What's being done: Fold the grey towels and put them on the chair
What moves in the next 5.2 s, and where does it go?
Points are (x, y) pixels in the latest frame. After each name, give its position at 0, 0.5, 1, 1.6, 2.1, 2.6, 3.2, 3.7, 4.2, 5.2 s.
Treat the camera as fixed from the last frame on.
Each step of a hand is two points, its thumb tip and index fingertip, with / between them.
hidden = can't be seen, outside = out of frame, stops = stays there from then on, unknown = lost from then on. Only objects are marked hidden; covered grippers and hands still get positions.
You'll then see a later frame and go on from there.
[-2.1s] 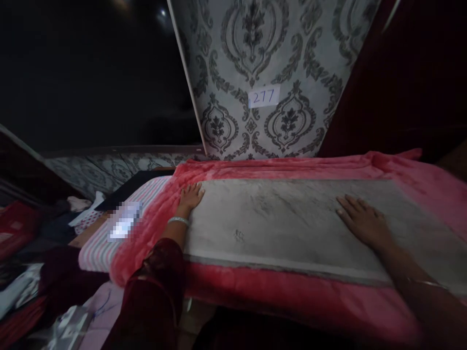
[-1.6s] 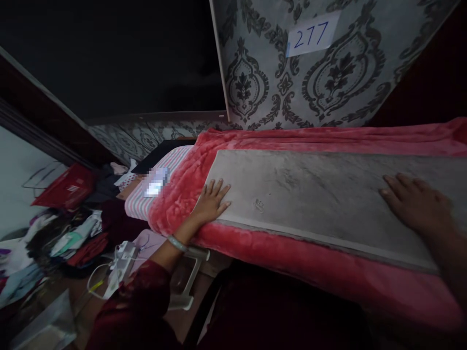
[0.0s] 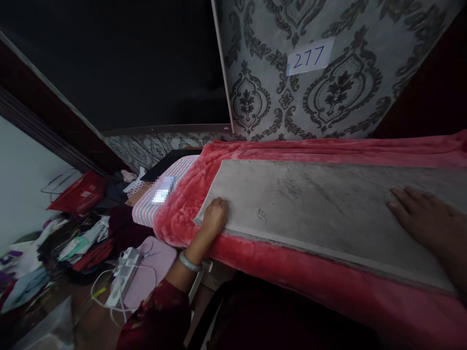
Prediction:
left hand: (224, 207)/(226, 211) (223, 203)/(226, 204) (223, 203)/(225, 205) (225, 204)/(227, 206) (226, 207)/(226, 203) (228, 205)/(228, 202) (227, 206)/(229, 202) (214, 225)/(217, 215) (205, 222)/(216, 215) (207, 201)/(210, 200)
right hand: (391, 202)/(392, 191) (391, 201)/(391, 190) (387, 191)/(386, 186) (233, 206)/(228, 207) (236, 205)/(231, 206) (237, 205)/(233, 207) (235, 205)/(232, 207) (246, 236)/(236, 226) (249, 231)/(237, 229) (259, 229)/(251, 219)

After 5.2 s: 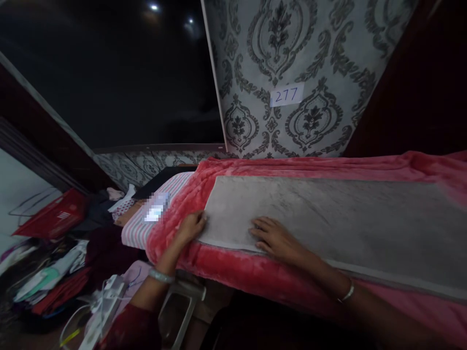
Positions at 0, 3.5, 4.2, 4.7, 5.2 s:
grey towel: (306, 216) (317, 212) stops
left hand: (205, 218)/(207, 217) (286, 180)/(285, 170) (253, 177)/(249, 171) (244, 192)/(241, 184) (233, 204)/(230, 193)
right hand: (257, 244)/(249, 234) (327, 182)/(326, 173) (418, 193)/(430, 189) (357, 198)/(356, 188) (298, 265)/(283, 240)

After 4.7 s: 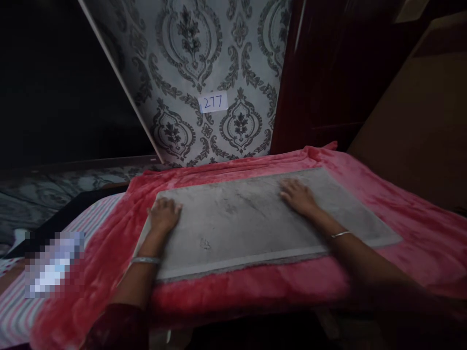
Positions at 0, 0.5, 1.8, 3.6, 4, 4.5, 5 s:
grey towel: (252, 219) (252, 219) (247, 221) (246, 224) (240, 219) stops
left hand: (188, 209)/(184, 201) (178, 227)/(173, 214) (139, 243)/(140, 236) (147, 213)/(149, 210) (216, 198)/(213, 189) stops
right hand: (282, 193)/(281, 184) (245, 278)/(229, 254) (217, 198)/(218, 188) (203, 234)/(200, 215) (247, 193)/(246, 182) (254, 217)/(247, 205) (264, 217)/(255, 202)

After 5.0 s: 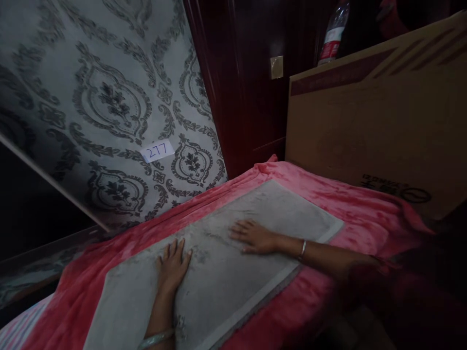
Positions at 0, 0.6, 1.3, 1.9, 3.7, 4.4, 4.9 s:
left hand: (187, 253)/(182, 242) (187, 253)/(182, 242) (186, 253)/(182, 242) (189, 252)/(184, 242) (173, 251)/(167, 240) (126, 272)/(122, 264) (125, 278)/(112, 278)
right hand: (242, 255)/(229, 240) (229, 238)/(222, 224) (273, 190)/(273, 184) (231, 316)/(213, 291) (259, 215)/(257, 204) (275, 195)/(275, 188) (286, 202)/(287, 195)

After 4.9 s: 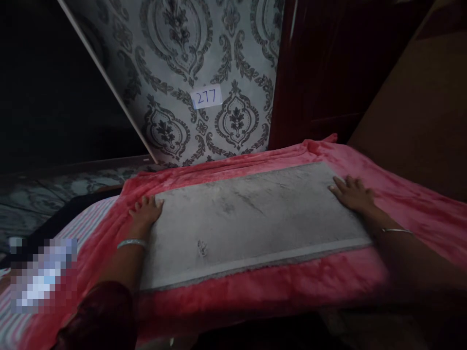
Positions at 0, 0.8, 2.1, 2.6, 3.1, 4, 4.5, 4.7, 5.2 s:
grey towel: (252, 221) (252, 221) hidden (245, 226) (239, 230) (247, 226) (272, 217) (280, 217) (285, 214)
left hand: (163, 199)/(154, 196) (239, 302)/(252, 268) unknown
right hand: (329, 185)/(333, 179) (279, 299)/(257, 270) unknown

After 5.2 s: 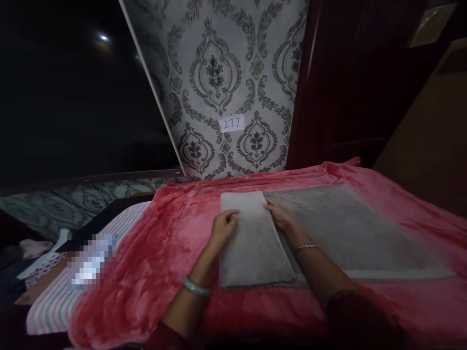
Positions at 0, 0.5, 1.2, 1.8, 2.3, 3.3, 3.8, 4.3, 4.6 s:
right hand: (261, 206)/(257, 201) (267, 209)/(262, 202) (270, 203)/(269, 206) (272, 202)/(271, 206) (277, 221)/(279, 205) (244, 214)/(240, 204) (256, 204)/(252, 196) (234, 226)/(223, 216) (235, 205)/(229, 198)

